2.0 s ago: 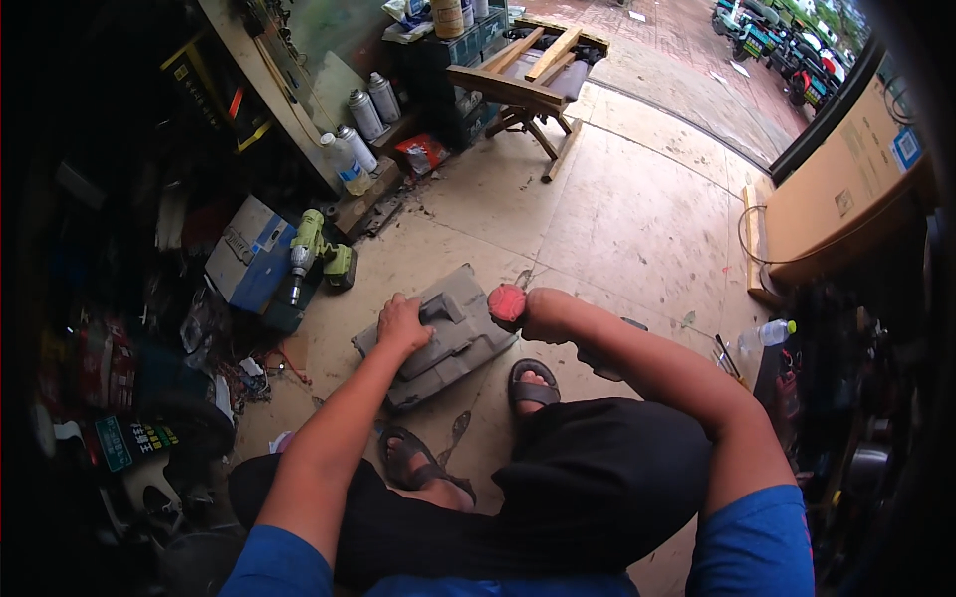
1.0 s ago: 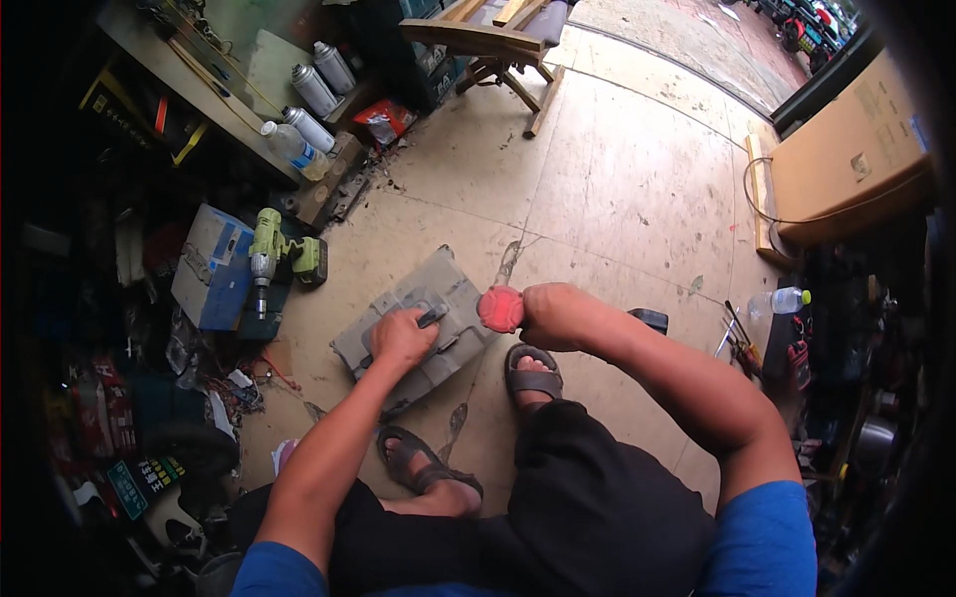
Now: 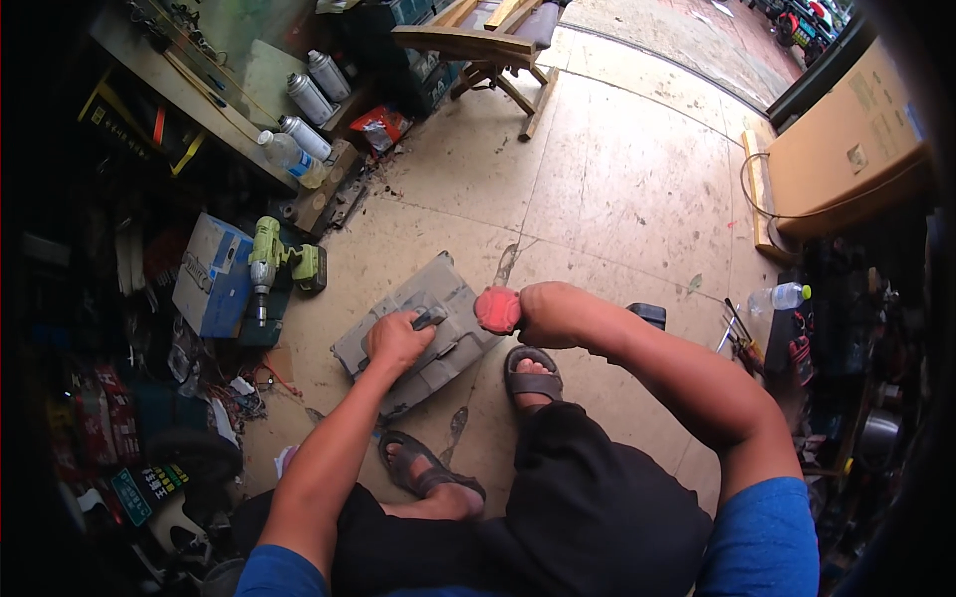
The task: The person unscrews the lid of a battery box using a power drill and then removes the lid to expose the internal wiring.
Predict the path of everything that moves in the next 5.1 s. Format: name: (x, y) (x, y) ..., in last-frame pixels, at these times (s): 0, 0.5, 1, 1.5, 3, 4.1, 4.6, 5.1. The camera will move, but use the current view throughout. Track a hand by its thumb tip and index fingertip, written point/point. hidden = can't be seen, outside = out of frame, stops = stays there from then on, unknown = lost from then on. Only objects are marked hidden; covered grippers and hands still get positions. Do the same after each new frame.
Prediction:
red and black cordless drill: (511, 312) (512, 313) (517, 304) (501, 254) (442, 228) (431, 228) (430, 228) (429, 218)
black battery box with batteries: hidden hidden hidden (440, 382) (440, 377) (441, 371) (440, 373) (442, 324)
left hand: (431, 330)/(420, 328) (428, 330)/(418, 332) (433, 328)/(420, 330) (443, 335)/(428, 329) (448, 336)/(433, 333) (449, 343)/(427, 336) (449, 342)/(426, 335) (443, 338)/(422, 323)
right hand: (531, 332)/(536, 325) (536, 330)/(539, 327) (533, 328)/(540, 318) (485, 277)/(493, 260) (459, 247)/(463, 247) stops

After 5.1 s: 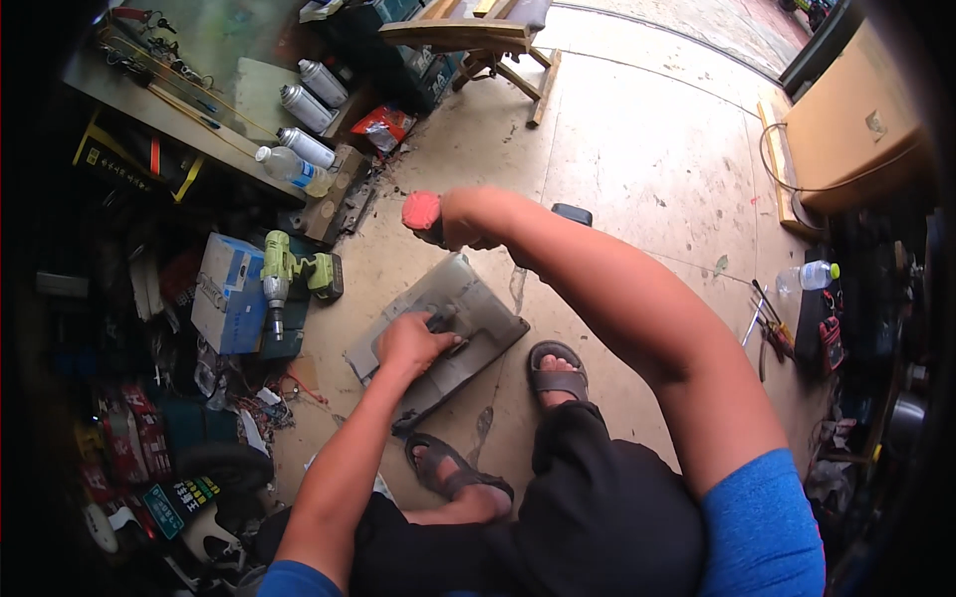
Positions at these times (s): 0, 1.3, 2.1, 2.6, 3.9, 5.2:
red and black cordless drill: (433, 219) (531, 241) (624, 314) (609, 310) stops
grey battery box lid with handle: (435, 336) (383, 351) (336, 394) (319, 400) (317, 425) (315, 416)
left hand: (459, 340)/(438, 326) (396, 369)/(380, 358) (352, 436)/(334, 431) (341, 441)/(329, 432) (338, 468)/(329, 451) (336, 477)/(332, 457)
right hand: (462, 243)/(467, 249) (517, 265)/(516, 233) (621, 331)/(637, 296) (556, 369)/(557, 361) (538, 387)/(529, 382) (519, 261)/(522, 261)

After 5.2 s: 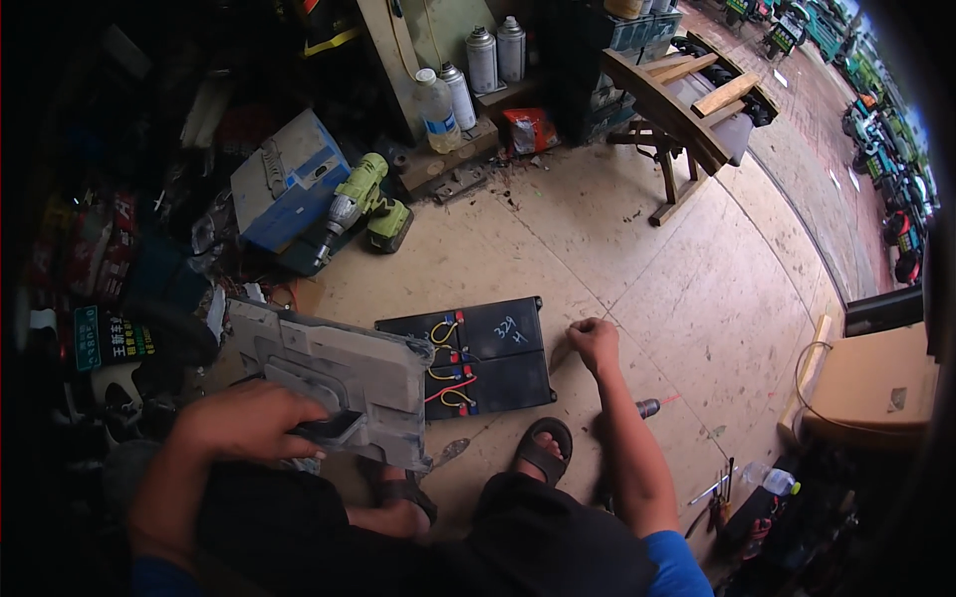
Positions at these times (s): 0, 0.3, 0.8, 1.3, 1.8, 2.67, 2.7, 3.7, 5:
grey battery box lid with handle: (329, 381) (328, 390) (357, 440) (351, 433) (354, 385) (427, 343) (432, 333) (580, 278) (596, 286)
black battery box with batteries: (471, 358) (471, 358) (471, 358) (471, 358) (471, 358) hidden hidden (465, 352) (483, 327)
left hand: (322, 458)/(322, 429) (323, 474)/(325, 446) (359, 525)/(360, 493) (368, 518)/(348, 493) (371, 488)/(363, 454) (508, 379)/(488, 343) (520, 362)/(507, 326) (378, 386)/(391, 405) (420, 320)/(421, 320)
right hand: (576, 331)/(577, 332) (580, 362)/(579, 367) (581, 386)/(578, 384) (581, 368)/(581, 367) (606, 354)/(606, 349) (483, 376)/(489, 335) (492, 367)/(496, 329) (607, 305)/(595, 300) (642, 332)/(632, 324)

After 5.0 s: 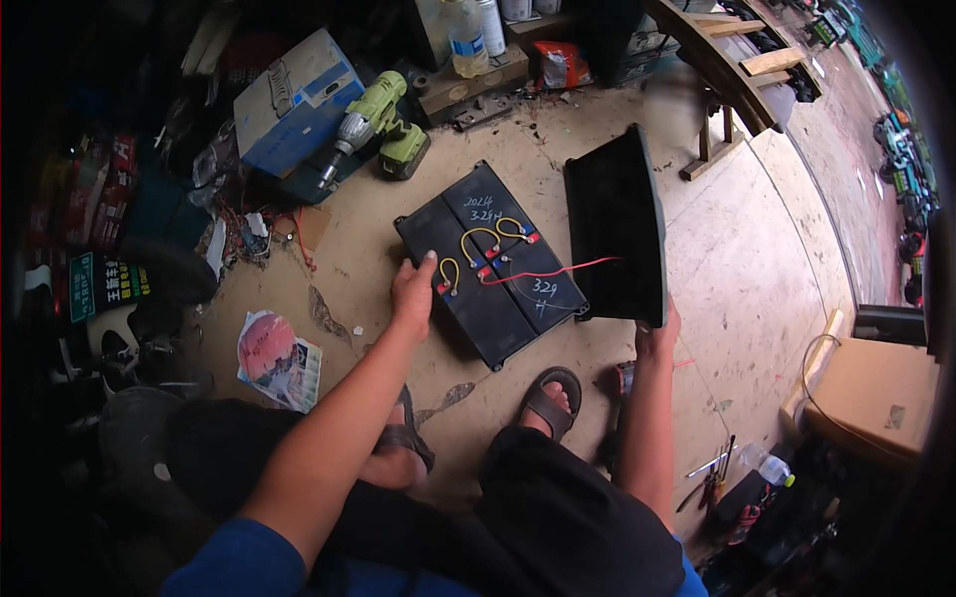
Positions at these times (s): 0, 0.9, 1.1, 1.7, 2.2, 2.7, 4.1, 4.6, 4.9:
red and black cordless drill: hidden (647, 398) (651, 407) (653, 401) (654, 389) (656, 389) (650, 373) (688, 332) (641, 293)
black battery box with batteries: (490, 264) (487, 261) (487, 261) (486, 260) (494, 260) (498, 261) (506, 252) (492, 254) (534, 254)
left hand: (423, 253)/(424, 253) (442, 319)/(438, 314) (463, 330)/(459, 328) (509, 344)/(489, 350) (500, 355)/(478, 357) (508, 354)/(484, 359) (517, 348)/(498, 338) (489, 277)/(483, 290) (521, 270)/(528, 263)
right hand: (657, 285)/(646, 276) (626, 409)/(651, 393) (623, 428)/(631, 422) (628, 434)/(633, 421) (629, 425)/(629, 411) (625, 429)/(622, 411) (625, 424)/(628, 408) (619, 381)/(638, 370) (541, 317)/(546, 290)

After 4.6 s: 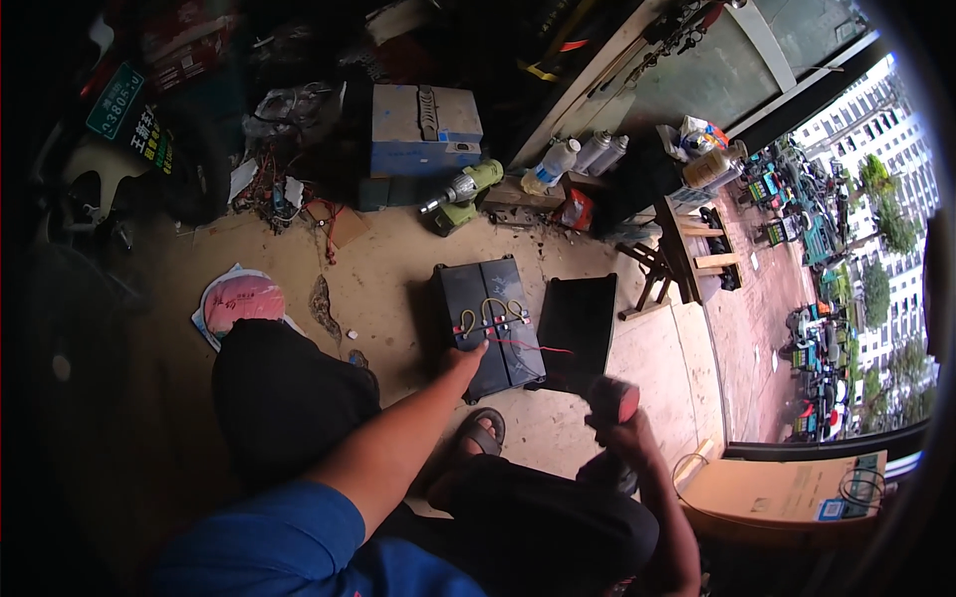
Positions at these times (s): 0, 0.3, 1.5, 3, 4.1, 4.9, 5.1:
red and black cordless drill: (614, 416) (603, 374) (560, 354) (539, 364) (542, 339) stops
black battery box with batteries: (488, 327) (521, 338) (489, 326) stops
left hand: (486, 342)/(468, 350) (512, 346)/(513, 343) (497, 346)/(475, 345) (493, 345)/(473, 340) (496, 349)/(471, 346) (491, 341)/(494, 332) (489, 339)/(492, 337)
right hand: (590, 419)/(597, 419) (568, 367)/(570, 355) (546, 361)/(555, 340) (524, 368)/(528, 354) (527, 354)/(520, 336) (527, 350)/(529, 341) (527, 349)/(529, 337)

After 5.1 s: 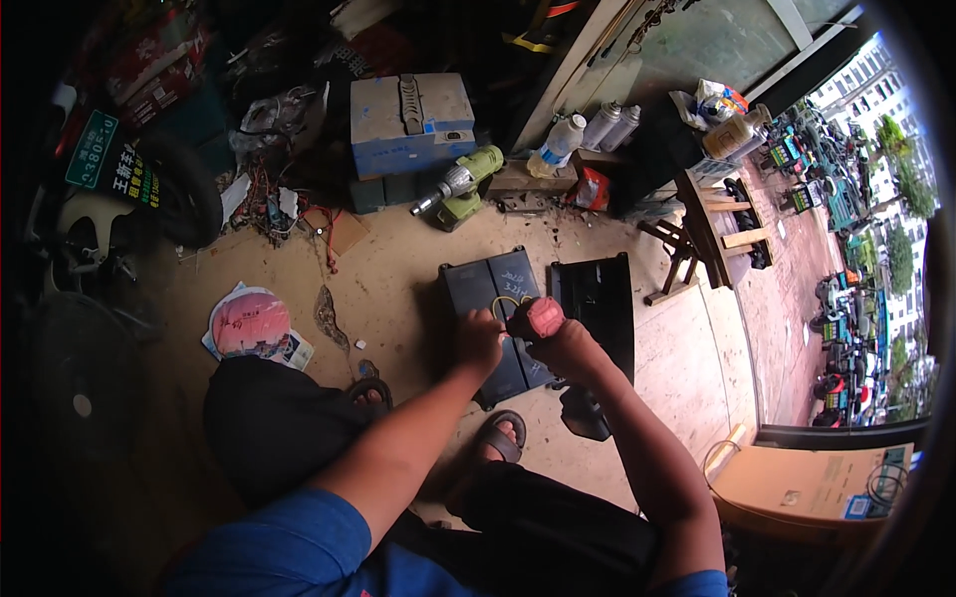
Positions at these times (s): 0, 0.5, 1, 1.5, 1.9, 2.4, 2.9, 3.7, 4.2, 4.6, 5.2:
red and black cordless drill: (547, 331) (575, 326) (590, 333) (595, 334) (592, 327) (584, 317) (587, 323) (587, 332) (571, 338) (566, 337) (555, 323)
red wire: hidden (527, 333) (540, 347) (549, 344) (552, 345) (556, 345) (559, 345) hidden hidden hidden hidden
left hand: (498, 333)/(501, 331) (505, 337)/(502, 338) (525, 369)/(528, 368) (523, 343)/(524, 342) (547, 327)/(547, 320) (539, 325)/(539, 317) (539, 323)/(538, 317) (523, 311)/(523, 305) (519, 329)/(519, 324) stops
right hand: (534, 347)/(536, 333) (556, 345)/(561, 331) (573, 343)/(576, 332) (577, 345)/(577, 328) (574, 334)/(575, 319) (576, 328)/(575, 325) (577, 333)/(578, 330) (571, 349)/(577, 339) (555, 355)/(565, 349) (554, 354)/(560, 346) (552, 342)/(552, 337)

